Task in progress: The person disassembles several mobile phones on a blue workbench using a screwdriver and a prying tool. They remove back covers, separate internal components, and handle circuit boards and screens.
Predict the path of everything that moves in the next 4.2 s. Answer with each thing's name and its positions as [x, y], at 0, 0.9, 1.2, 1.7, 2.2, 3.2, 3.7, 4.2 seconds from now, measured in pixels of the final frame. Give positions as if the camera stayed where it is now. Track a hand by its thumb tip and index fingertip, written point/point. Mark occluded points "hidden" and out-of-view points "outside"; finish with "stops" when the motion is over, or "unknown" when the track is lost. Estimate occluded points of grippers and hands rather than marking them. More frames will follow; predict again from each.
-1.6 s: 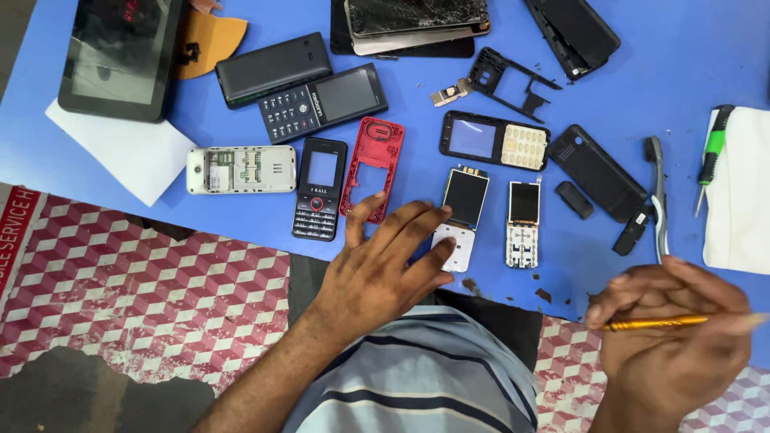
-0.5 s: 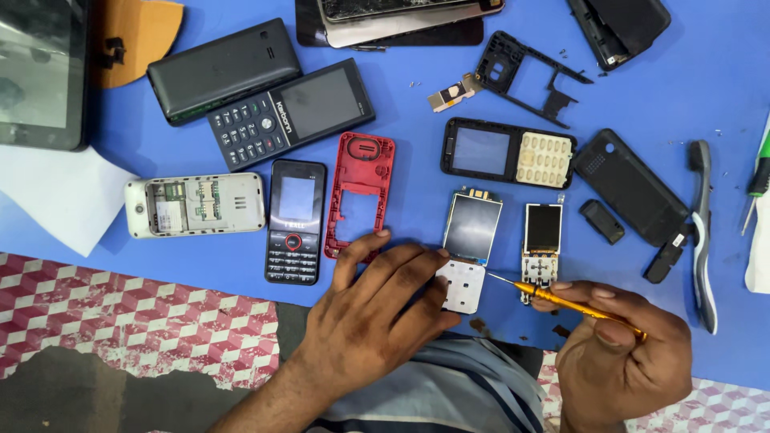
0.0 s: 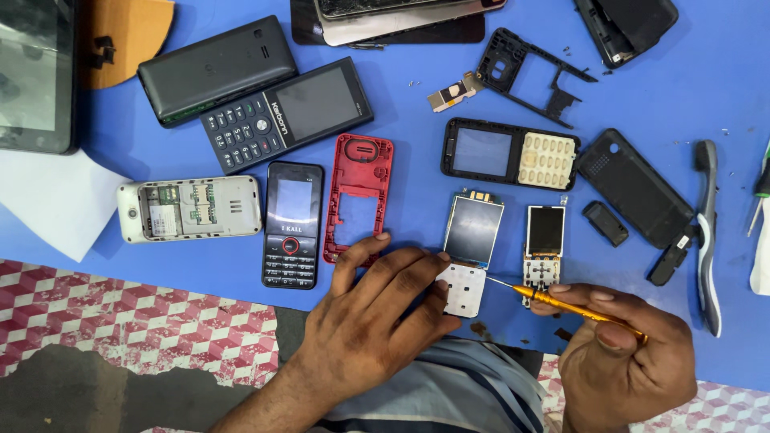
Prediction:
orange precision screwdriver: [570, 308] [531, 314] [537, 318] [529, 316] [533, 316] [559, 332] [569, 324] [554, 335]
left hand: [458, 324]/[435, 299] [457, 327]/[439, 298] [455, 328]/[441, 294] [452, 329]/[444, 290] [454, 328]/[442, 290] [458, 331]/[440, 293] [457, 327]/[442, 276] [455, 333]/[445, 267]
right hand: [624, 325]/[608, 303] [557, 340]/[574, 325] [561, 343]/[583, 334] [548, 346]/[574, 335] [561, 341]/[577, 326] [568, 331]/[622, 300] [576, 331]/[630, 303] [567, 326]/[608, 311]

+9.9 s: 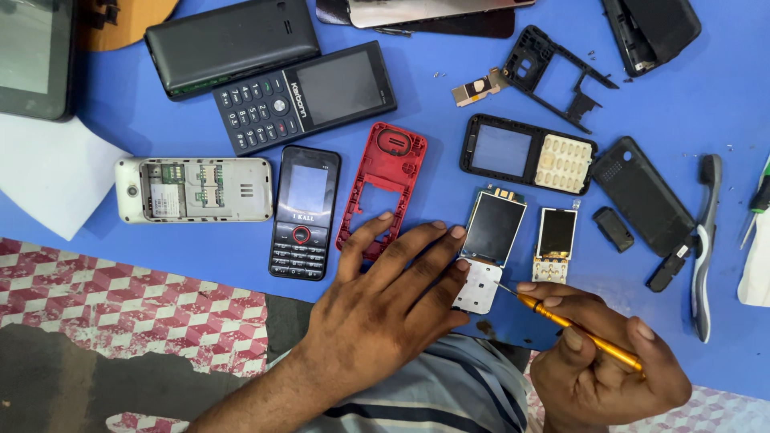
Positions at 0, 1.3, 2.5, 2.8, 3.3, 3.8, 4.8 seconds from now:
orange precision screwdriver: [570, 326] [563, 334] outside outside outside outside outside
grey and white toothbrush: [704, 247] [704, 247] [704, 247] [704, 247] [704, 247] [695, 228] [562, 308]
left hand: [463, 319]/[459, 267] [463, 322]/[460, 262] [473, 320]/[456, 285] [471, 319]/[455, 286] [480, 316]/[465, 283] [499, 325]/[471, 287] [469, 276]/[478, 224]
right hand: [578, 329]/[636, 324] [565, 332]/[613, 302] outside outside outside [688, 276]/[719, 254] [576, 349]/[571, 313]

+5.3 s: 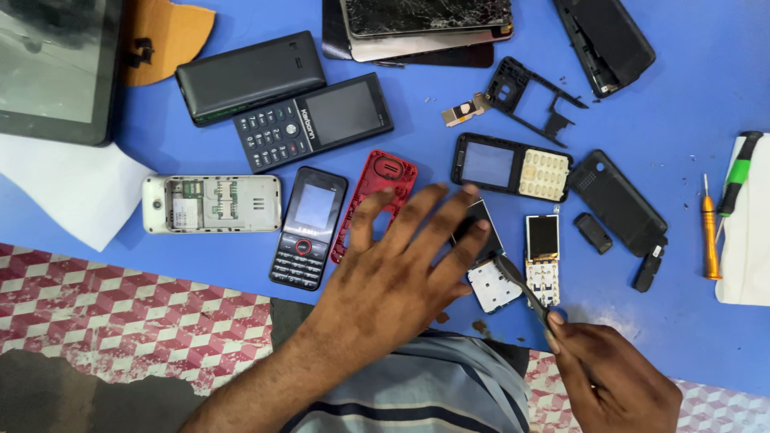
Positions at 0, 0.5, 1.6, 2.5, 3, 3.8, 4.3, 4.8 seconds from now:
grey and white toothbrush: [545, 316] [519, 332] [546, 323] [546, 331] [536, 331] [524, 342] [533, 336] [546, 329]
left hand: [456, 291]/[475, 227] [448, 279]/[477, 240] [451, 278]/[488, 244] [456, 278]/[491, 245] stops
right hand: [554, 339]/[557, 324] [534, 354]/[535, 338] [543, 348]/[545, 331] [546, 346]/[550, 326] [542, 351]/[543, 334] [532, 357]/[539, 349] [542, 352]/[542, 339] [537, 356]/[541, 343]

